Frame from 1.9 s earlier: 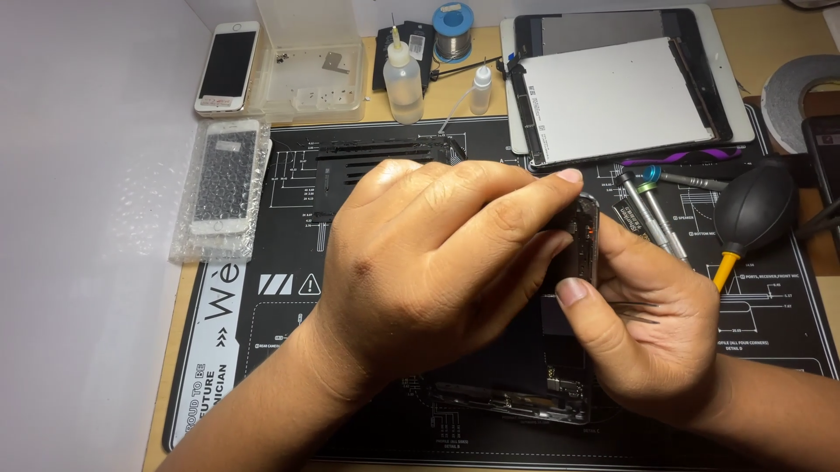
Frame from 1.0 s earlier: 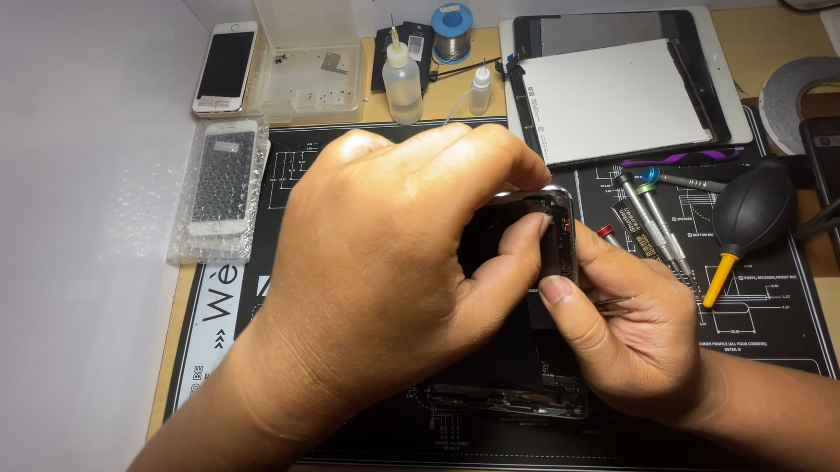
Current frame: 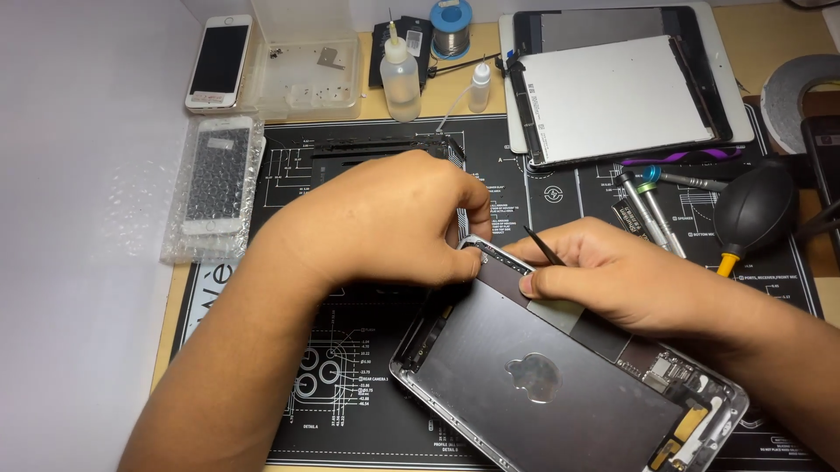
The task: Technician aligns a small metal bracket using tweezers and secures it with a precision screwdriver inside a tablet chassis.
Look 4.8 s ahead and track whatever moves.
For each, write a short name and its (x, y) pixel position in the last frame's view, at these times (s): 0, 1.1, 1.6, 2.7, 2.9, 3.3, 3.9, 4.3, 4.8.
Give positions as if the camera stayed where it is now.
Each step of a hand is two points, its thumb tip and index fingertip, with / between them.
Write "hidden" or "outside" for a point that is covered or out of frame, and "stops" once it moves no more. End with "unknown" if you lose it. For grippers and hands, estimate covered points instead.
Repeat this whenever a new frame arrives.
open tablet chassis: (551, 374) (544, 380) (549, 390) (536, 382) (533, 381) (534, 380) (532, 377) (531, 377) (520, 368)
black tweezers: (549, 252) (539, 269) (536, 276) (534, 274) (535, 274) (535, 269) (535, 264) (535, 264) (549, 242)
left hand: (464, 259)/(470, 254) (460, 275)/(468, 268) (460, 287)/(468, 277) (462, 276)/(467, 279) (462, 275)/(467, 277) (459, 271)/(469, 277) (458, 261)/(465, 268) (456, 259)/(462, 270) (495, 234)/(508, 245)
right hand: (517, 285)/(497, 300) (511, 299)/(476, 310) (510, 311)/(479, 326) (501, 304)/(463, 308) (502, 302)/(461, 307) (502, 300)/(469, 308) (502, 296)/(461, 299) (502, 296)/(460, 299) (518, 257)/(545, 285)

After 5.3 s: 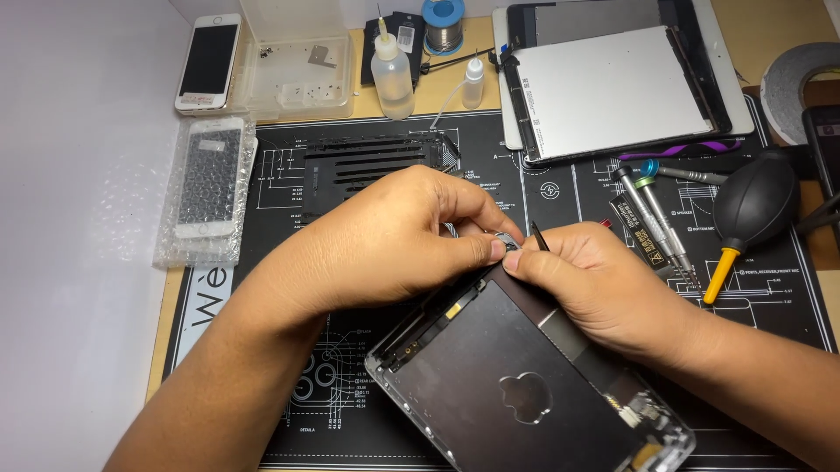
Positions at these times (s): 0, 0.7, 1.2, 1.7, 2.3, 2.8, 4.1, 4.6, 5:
open tablet chassis: (528, 382) (521, 379) (522, 381) (549, 342) (612, 283) (572, 357) (461, 193) (518, 358) (500, 383)
black tweezers: (542, 243) (551, 240) (552, 239) (582, 216) (672, 144) (589, 245) (688, 129) (597, 187) (583, 219)
left hand: (499, 246)/(519, 253) (498, 237)/(519, 250) (501, 239)/(523, 247) (484, 202)/(505, 205) (404, 222)/(397, 241) (395, 300)/(395, 280) (340, 178)/(362, 183) (436, 225)/(461, 178) (499, 270)/(499, 254)
right hand: (505, 253)/(549, 297) (517, 256)/(552, 297) (510, 251)/(554, 289) (528, 232)/(529, 243) (606, 172)/(587, 225) (536, 267)/(591, 302) (610, 143)/(602, 123) (550, 223)/(524, 217) (537, 251)/(519, 253)

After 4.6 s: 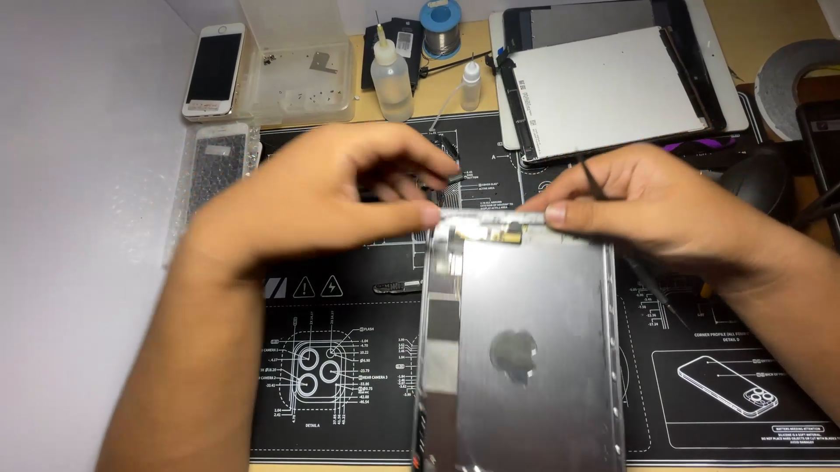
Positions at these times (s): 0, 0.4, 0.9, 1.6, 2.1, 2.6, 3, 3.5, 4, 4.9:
open tablet chassis: (517, 351) (500, 376) (494, 374) (396, 363) (375, 368) (414, 377) (435, 377) (446, 366) (446, 352) (444, 350)
black tweezers: (592, 184) (579, 215) (575, 217) (585, 191) (565, 269) stops
red-capped precision screwdriver: (599, 225) (599, 225) (599, 225) (599, 225) (599, 225) (599, 225) (606, 236) (580, 193) (583, 163) (569, 161)
left hand: (435, 222)/(459, 177) (497, 266)/(497, 250) (490, 265)/(505, 249) (427, 229)/(437, 219) (414, 246)/(424, 240) (439, 270)/(450, 263) (447, 271)/(466, 266) (449, 266)/(469, 262) (449, 253)/(464, 249) (444, 251)/(459, 246)
right hand: (547, 220)/(522, 215) (535, 248)/(518, 250) (528, 249)/(529, 253) (594, 214)/(566, 231) (579, 290)/(593, 279) (586, 247)/(626, 253) (619, 244)/(648, 253) (589, 204)/(611, 206) (562, 181)/(644, 86) (549, 176)/(597, 109)

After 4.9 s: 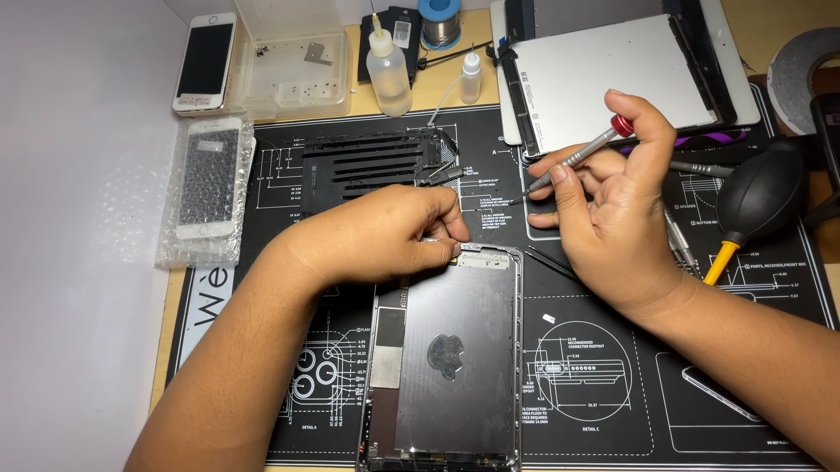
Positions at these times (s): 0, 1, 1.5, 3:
red-capped precision screwdriver: (575, 159) (583, 158) (582, 159) (462, 336)
right hand: (554, 174)/(604, 104) (567, 168)/(621, 93) (567, 166)/(621, 92) (488, 400)/(448, 407)

